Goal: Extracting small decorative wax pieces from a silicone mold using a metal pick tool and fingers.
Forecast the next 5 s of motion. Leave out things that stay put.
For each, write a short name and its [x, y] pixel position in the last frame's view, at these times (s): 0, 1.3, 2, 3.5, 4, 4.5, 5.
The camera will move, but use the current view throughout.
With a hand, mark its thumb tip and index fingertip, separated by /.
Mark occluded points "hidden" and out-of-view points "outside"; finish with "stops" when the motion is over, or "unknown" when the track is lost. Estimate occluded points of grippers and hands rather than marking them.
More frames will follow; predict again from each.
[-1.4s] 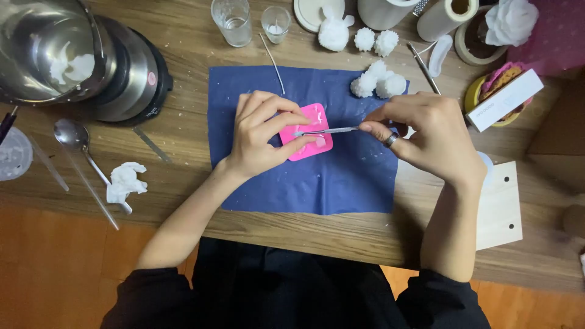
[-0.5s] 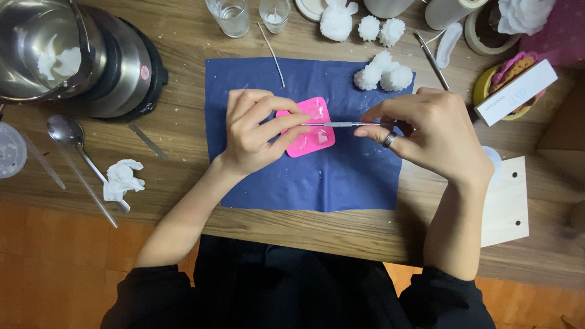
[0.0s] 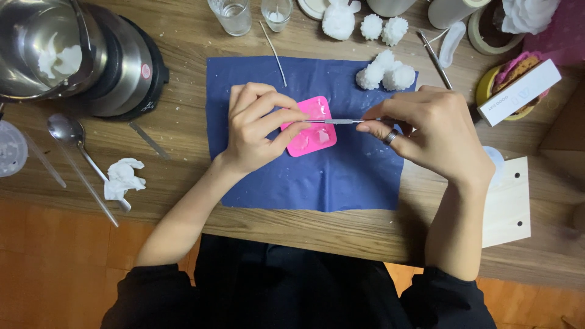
metal pick tool: [356, 122] [359, 122] [372, 116] [386, 127] [389, 122] [349, 115] [344, 112]
left hand: [310, 118]/[303, 119] [302, 116]/[297, 126] [281, 96]/[287, 101] [240, 108]/[242, 123] [325, 110]/[313, 131] [276, 82]/[290, 99] [266, 91]/[286, 91]
right hand: [359, 127]/[368, 126] [364, 128]/[375, 128] [380, 125]/[392, 124] [385, 129]/[398, 127] [388, 123]/[402, 121] [359, 109]/[354, 116] [347, 111]/[350, 112]

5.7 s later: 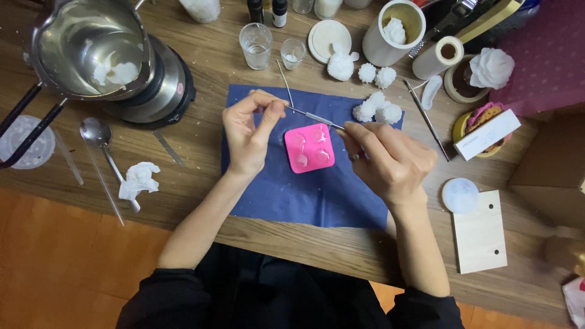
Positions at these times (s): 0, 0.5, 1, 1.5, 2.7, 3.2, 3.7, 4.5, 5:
metal pick tool: [341, 127] [346, 128] [349, 126] [348, 127] [347, 126] [353, 120] [348, 128] [359, 137] [362, 134]
left hand: [283, 100]/[288, 110] [282, 100]/[289, 114] [271, 96]/[285, 98] [292, 109]/[295, 108] [285, 104]/[294, 106] [280, 100]/[295, 103] [292, 110]/[297, 106] [288, 103]/[292, 112] [283, 110]/[303, 117]
right hand: [359, 124]/[348, 129] [363, 125]/[355, 131] [362, 121]/[359, 128] [360, 122]/[359, 127] [357, 119]/[355, 125] [362, 119]/[360, 124] [353, 125]/[355, 132] [372, 133]/[373, 142] [365, 135]/[375, 131]

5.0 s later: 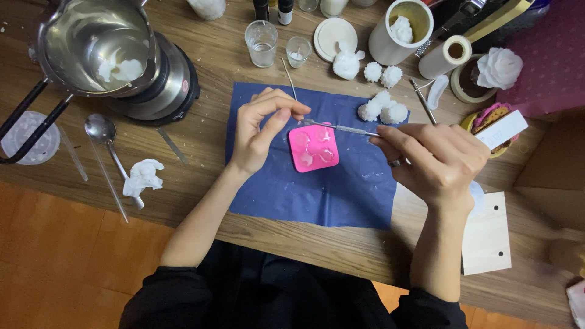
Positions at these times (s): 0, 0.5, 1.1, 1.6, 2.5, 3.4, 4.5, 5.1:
metal pick tool: [367, 133] [368, 128] [359, 126] [351, 127] [351, 128] [359, 124] [357, 129] [361, 127]
left hand: [288, 109]/[307, 115] [303, 116]/[304, 127] [303, 115]/[305, 121] [299, 114]/[303, 120] [299, 114]/[304, 121] [303, 115]/[310, 118] [301, 115]/[302, 128] [303, 118]/[309, 122]
right hand: [371, 135]/[381, 131] [374, 129]/[383, 129] [367, 128]/[371, 127] [374, 118]/[365, 125] [373, 118]/[365, 126] [376, 117]/[370, 124] [374, 123]/[368, 128] [382, 118]/[374, 128]

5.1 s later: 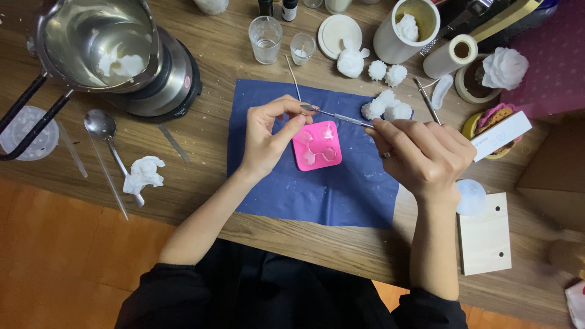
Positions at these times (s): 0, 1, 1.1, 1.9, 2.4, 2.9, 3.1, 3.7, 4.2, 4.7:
metal pick tool: [367, 125] [376, 123] [383, 125] [376, 131] [384, 131] [370, 138] [365, 134] [368, 129] [374, 127] [383, 126]
left hand: [308, 116]/[313, 120] [279, 99]/[288, 104] [243, 102]/[253, 105] [39, 31]/[53, 18] [143, 64]/[175, 50] [315, 124]/[321, 144] [305, 117]/[320, 136] [304, 118]/[317, 123] [299, 114]/[305, 122] [27, 16]/[40, 23]
right hand: [389, 116]/[380, 127] [388, 130]/[390, 120] [393, 129]/[399, 125] [384, 133]/[391, 132] [395, 137]/[400, 132] [386, 128]/[376, 135] [383, 126]/[374, 131] [380, 122]/[377, 128] [386, 124]/[384, 129] [390, 128]/[400, 129]

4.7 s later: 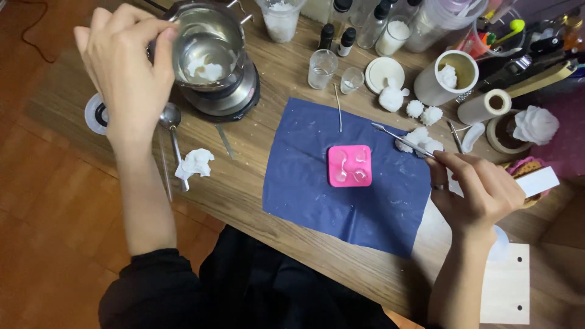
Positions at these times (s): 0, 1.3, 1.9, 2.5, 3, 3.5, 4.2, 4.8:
metal pick tool: [424, 152] [456, 153] [437, 159] [431, 159] stops
left hand: [171, 22]/[175, 29] [353, 109]/[364, 110] [344, 118]/[355, 119] [344, 129]/[357, 134] [361, 159]/[368, 141] [366, 175]/[368, 141] stops
right hand: [431, 154]/[439, 157] [462, 162]/[456, 145] [434, 150]/[434, 155] [411, 144]/[408, 147] [411, 145]/[403, 152] stops

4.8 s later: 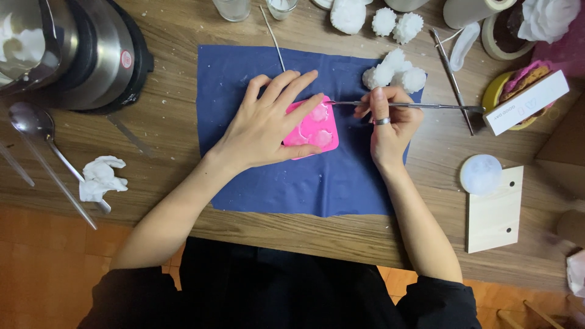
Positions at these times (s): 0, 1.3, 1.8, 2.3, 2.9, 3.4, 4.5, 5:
metal pick tool: [404, 105] [402, 104] [403, 104] [403, 103] [403, 103] [403, 103] [415, 110] [411, 112]
left hand: [324, 151]/[320, 97] [323, 152]/[319, 100] [324, 152]/[321, 98] [324, 153]/[321, 98] [324, 148]/[321, 92] [308, 109]/[309, 97] outside unknown
right hand: [377, 88]/[365, 102] [372, 87]/[361, 100] [372, 86]/[361, 99] [375, 85]/[364, 97] [375, 85]/[364, 98] [376, 85]/[364, 97] [392, 90]/[378, 97] [393, 91]/[378, 98]

